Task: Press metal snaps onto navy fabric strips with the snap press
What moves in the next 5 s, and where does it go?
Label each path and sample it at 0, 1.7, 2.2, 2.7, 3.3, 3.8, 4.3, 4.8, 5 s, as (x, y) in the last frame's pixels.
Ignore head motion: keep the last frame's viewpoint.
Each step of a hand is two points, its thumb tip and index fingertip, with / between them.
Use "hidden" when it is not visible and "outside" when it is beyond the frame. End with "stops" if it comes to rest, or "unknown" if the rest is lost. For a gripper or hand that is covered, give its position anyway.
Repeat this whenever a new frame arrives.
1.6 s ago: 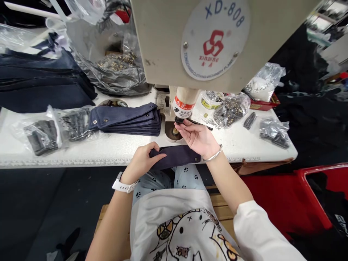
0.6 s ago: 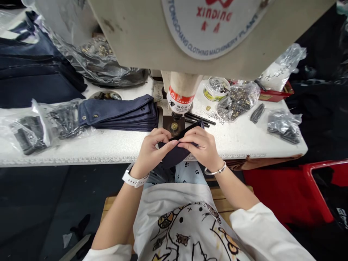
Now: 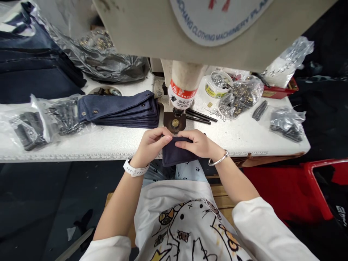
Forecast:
navy fabric strip: (175, 153) (189, 161) (186, 160) (178, 145) (180, 131) stops
left hand: (174, 136)/(169, 143) (182, 147)/(183, 140) (180, 149)/(175, 148) (175, 141)/(172, 141) (170, 118)/(171, 122) (170, 112)/(172, 112) (173, 119)/(173, 113) (172, 126)/(171, 118) (172, 123)/(173, 117)
right hand: (172, 144)/(179, 148) (176, 142)/(169, 151) (180, 145)/(178, 150) (175, 154)/(187, 147) (175, 124)/(182, 127) (176, 118)/(181, 120) (177, 116)/(179, 117) (182, 119)/(178, 124) (184, 122)/(178, 123)

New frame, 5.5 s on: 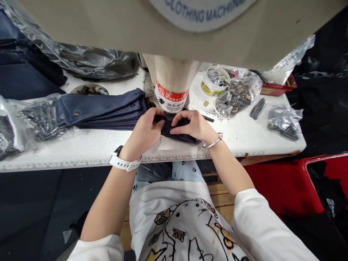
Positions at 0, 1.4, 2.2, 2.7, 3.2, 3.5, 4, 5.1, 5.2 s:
navy fabric strip: (177, 136) (180, 134) (179, 133) (179, 132) (181, 133) (181, 133) (181, 133) (169, 148) (168, 147)
left hand: (163, 123)/(166, 117) (160, 113)/(166, 115) (158, 116)/(165, 116) (158, 115)/(165, 116) (158, 115)/(165, 116) (159, 114)/(165, 117) (159, 113)/(165, 117) (151, 154)/(147, 152) (148, 155)/(144, 149)
right hand: (170, 131)/(172, 127) (172, 128)/(175, 121) (173, 129)/(173, 119) (173, 128)/(174, 119) (174, 128)/(174, 119) (174, 128)/(174, 119) (174, 128)/(174, 119) (197, 140)/(196, 131) (192, 147)/(194, 140)

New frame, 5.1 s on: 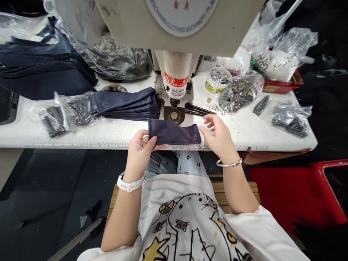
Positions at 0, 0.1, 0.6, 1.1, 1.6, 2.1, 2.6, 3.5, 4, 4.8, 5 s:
navy fabric strip: (173, 133) (174, 135) (175, 138) (176, 137) (177, 137) (178, 137) (179, 139) (178, 150) (176, 151) (172, 160) (172, 164)
left hand: (159, 136)/(155, 135) (157, 138)/(153, 135) (154, 148)/(155, 136) (157, 150)/(154, 137) (155, 149)/(153, 135) (156, 150)/(153, 136) (162, 149)/(160, 141) (147, 172)/(141, 150) (146, 171)/(137, 151) (138, 176)/(128, 167) (147, 167)/(127, 167)
right hand: (198, 128)/(198, 120) (194, 136)/(197, 131) (197, 138)/(202, 138) (201, 134)/(202, 135) (202, 136)/(202, 135) (198, 142)/(202, 132) (198, 143)/(202, 137) (213, 152)/(219, 144) (213, 152)/(214, 147) (214, 160)/(219, 162) (208, 161)/(207, 157)

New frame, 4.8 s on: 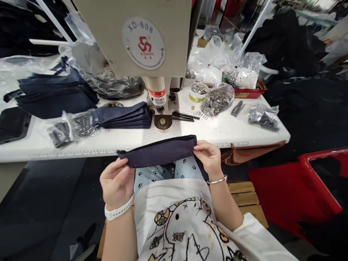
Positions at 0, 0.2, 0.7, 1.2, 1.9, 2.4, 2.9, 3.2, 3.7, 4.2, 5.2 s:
navy fabric strip: (159, 152) (159, 155) (173, 153) (177, 164) (169, 161) (166, 165) (166, 158) (161, 159) (158, 177) (155, 184) (160, 163)
left hand: (131, 166)/(123, 161) (138, 159)/(123, 161) (151, 163)/(146, 150) (160, 168)/(167, 168) (146, 163)/(145, 163) (139, 168)/(141, 162) (136, 160)/(138, 158) (129, 159)/(129, 158) (112, 180)/(114, 174) (94, 195)/(88, 194) (138, 192)/(125, 177)
right hand: (194, 151)/(195, 149) (189, 152)/(186, 147) (190, 146)/(193, 143) (193, 147)/(196, 142) (193, 144)/(192, 142) (197, 141)/(192, 143) (192, 143)/(189, 144) (188, 145)/(186, 146) (191, 153)/(188, 153) (194, 152)/(189, 152) (190, 137)/(183, 138)

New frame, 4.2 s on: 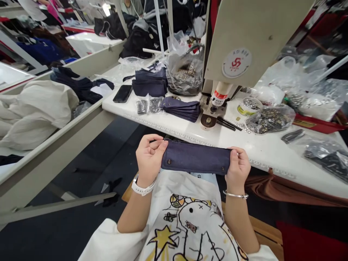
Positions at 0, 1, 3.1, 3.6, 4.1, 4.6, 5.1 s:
navy fabric strip: (196, 158) (203, 147) hidden hidden hidden hidden hidden
left hand: (167, 143)/(163, 141) (183, 158)/(177, 145) unknown
right hand: (233, 151)/(227, 150) (233, 138)/(225, 138) unknown

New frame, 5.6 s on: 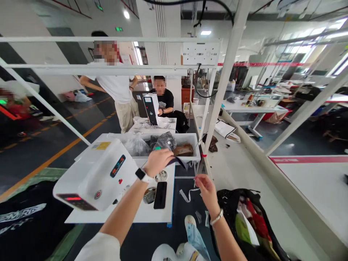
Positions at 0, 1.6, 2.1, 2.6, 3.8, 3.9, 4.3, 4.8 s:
navy fabric strip: (177, 160) hidden (195, 156) outside hidden hidden hidden hidden
right hand: (197, 179)/(196, 179) (217, 166)/(215, 168) (191, 162)/(190, 157) outside unknown

